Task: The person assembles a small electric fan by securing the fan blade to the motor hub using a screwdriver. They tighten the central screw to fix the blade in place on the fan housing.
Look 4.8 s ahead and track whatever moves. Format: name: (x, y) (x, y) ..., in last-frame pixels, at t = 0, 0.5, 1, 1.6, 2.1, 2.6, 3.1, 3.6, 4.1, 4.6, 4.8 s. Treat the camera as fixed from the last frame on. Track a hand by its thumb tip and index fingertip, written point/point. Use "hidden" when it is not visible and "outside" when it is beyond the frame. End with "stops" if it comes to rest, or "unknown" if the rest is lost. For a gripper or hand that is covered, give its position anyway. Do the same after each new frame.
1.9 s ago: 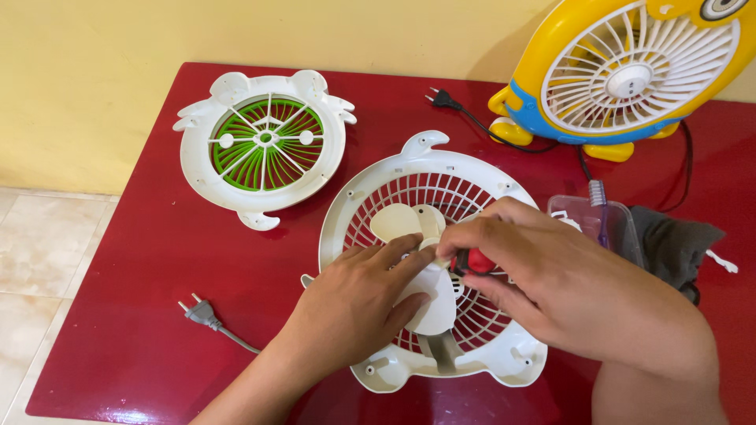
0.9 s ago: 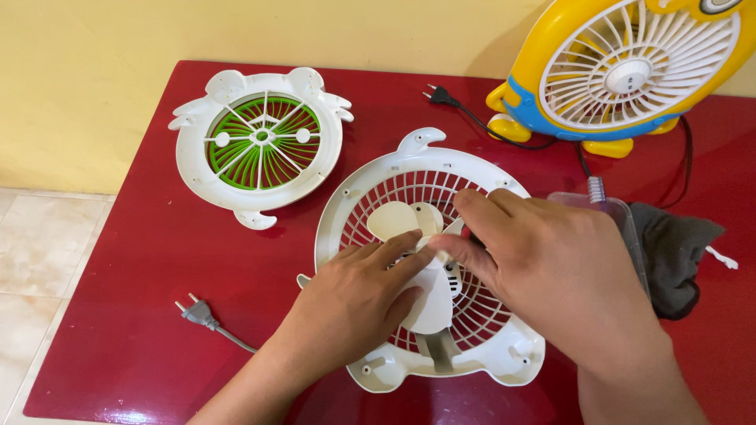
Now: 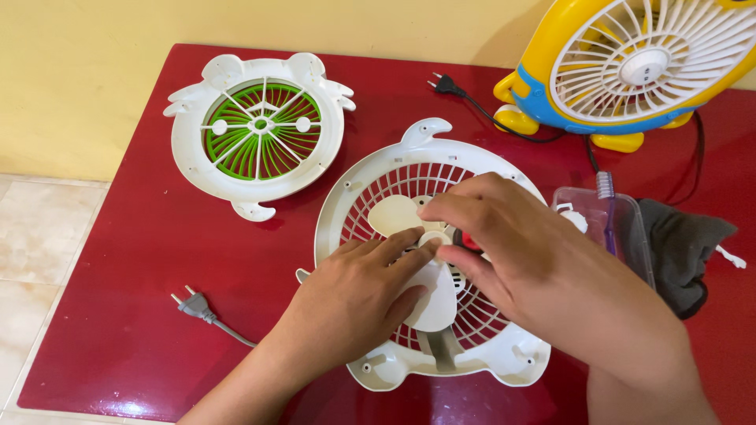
red and black screwdriver: (467, 241) (474, 236) (467, 256) (467, 241) (473, 228) (472, 224) (464, 226) (473, 223) (475, 225) (484, 219) (481, 219)
right hand: (442, 263)/(434, 215) (450, 247)/(460, 202) (452, 281)/(439, 227) (466, 258)/(440, 214) (477, 248)/(470, 198) (492, 232)/(474, 193) (470, 250)/(459, 205) (475, 230)/(459, 193) (497, 240)/(471, 207) (517, 227)/(499, 187) (498, 233)/(491, 187)

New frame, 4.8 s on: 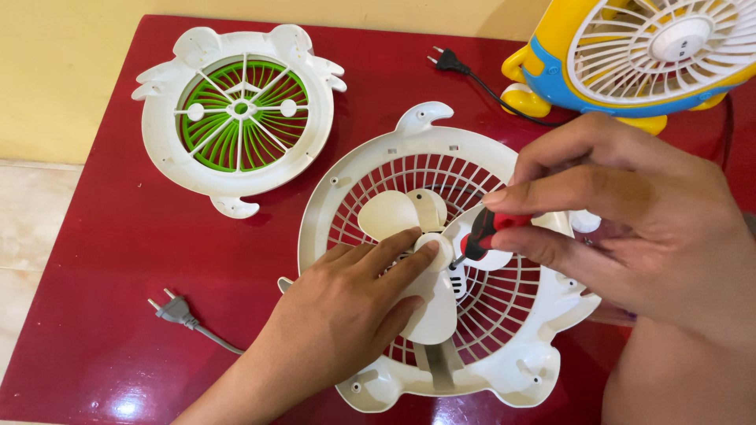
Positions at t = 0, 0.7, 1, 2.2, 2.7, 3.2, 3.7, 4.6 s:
right hand: (505, 247)/(498, 194) (495, 233)/(494, 182) (488, 242)/(495, 174) (527, 235)/(521, 193) (534, 265)/(524, 222) (533, 233)/(521, 178) (525, 226)/(508, 187) (522, 264)/(512, 205)

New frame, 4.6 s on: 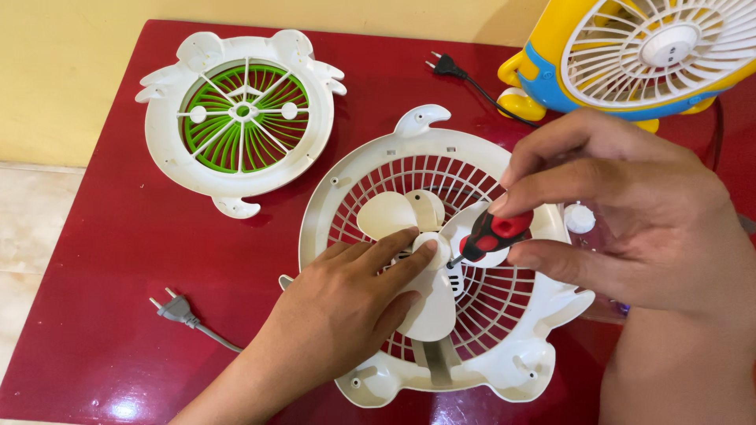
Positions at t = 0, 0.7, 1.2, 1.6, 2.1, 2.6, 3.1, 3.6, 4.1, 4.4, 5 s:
red and black screwdriver: (490, 234) (496, 236) (490, 244) (494, 249) (498, 249) (486, 251) (485, 249) (485, 247) (489, 246) (492, 244) (485, 248)
right hand: (518, 261)/(508, 203) (522, 249)/(521, 198) (508, 267)/(505, 220) (524, 265)/(510, 228) (541, 252)/(519, 225) (523, 268)/(507, 231) (515, 263)/(507, 231) (519, 255)/(504, 225) (511, 260)/(504, 224) (528, 251)/(503, 216) (519, 263)/(496, 224)

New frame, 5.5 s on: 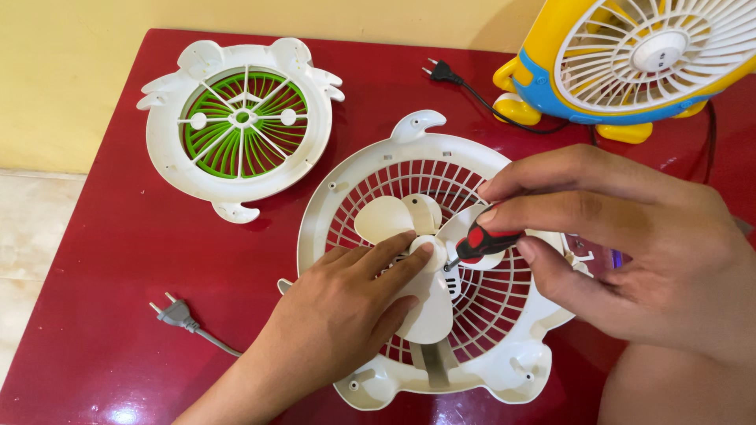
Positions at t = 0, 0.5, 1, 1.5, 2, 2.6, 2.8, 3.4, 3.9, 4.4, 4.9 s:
red and black screwdriver: (481, 240) (483, 238) (488, 232) (484, 233) (481, 242) (497, 230) (496, 235) (498, 254) (504, 237) (511, 239) (511, 240)
right hand: (522, 249)/(498, 218) (497, 267)/(498, 223) (522, 237)/(502, 194) (506, 262)/(498, 203) (502, 254)/(491, 208) (517, 241)/(503, 193) (518, 247)/(496, 201) (498, 282)/(480, 224) (506, 268)/(484, 203) (516, 253)/(495, 196) (499, 248)/(502, 198)

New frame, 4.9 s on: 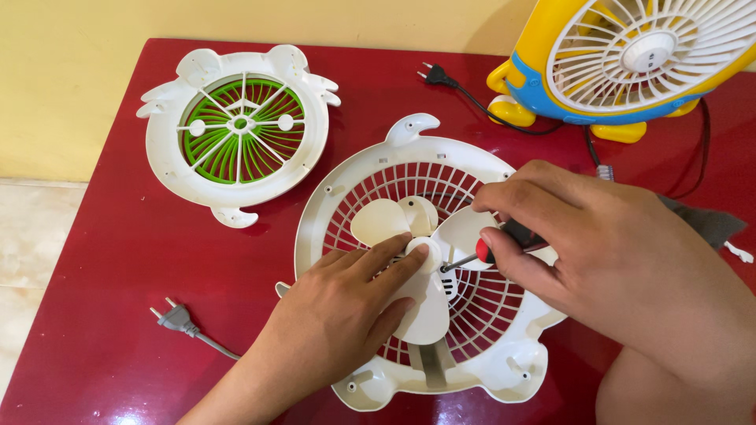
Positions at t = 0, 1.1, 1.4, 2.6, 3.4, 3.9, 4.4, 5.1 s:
red and black screwdriver: (502, 241) (502, 248) (501, 237) (487, 249) (487, 241) (488, 233) (483, 239) (467, 255)
right hand: (490, 249)/(492, 199) (483, 274)/(499, 227) (482, 263)/(496, 217) (480, 273)/(476, 232) (481, 256)/(474, 196) (468, 240)/(474, 192) (486, 253)/(474, 211) (482, 274)/(454, 231)

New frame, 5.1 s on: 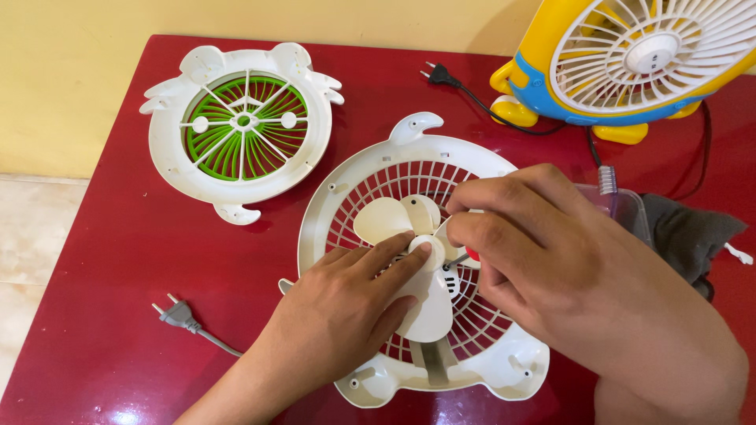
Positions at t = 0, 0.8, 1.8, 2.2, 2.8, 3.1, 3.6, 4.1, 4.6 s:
red and black screwdriver: (472, 253) (478, 246) (500, 240) (505, 232) (495, 255) (499, 243) (498, 249) (510, 252) (567, 290)
right hand: (487, 272)/(461, 229) (487, 249)/(476, 217) (482, 235)/(491, 193) (471, 232)/(510, 188) (477, 284)/(487, 237) (486, 260)/(497, 211) (483, 269)/(500, 230) (485, 264)/(508, 238) (495, 292)/(524, 255)

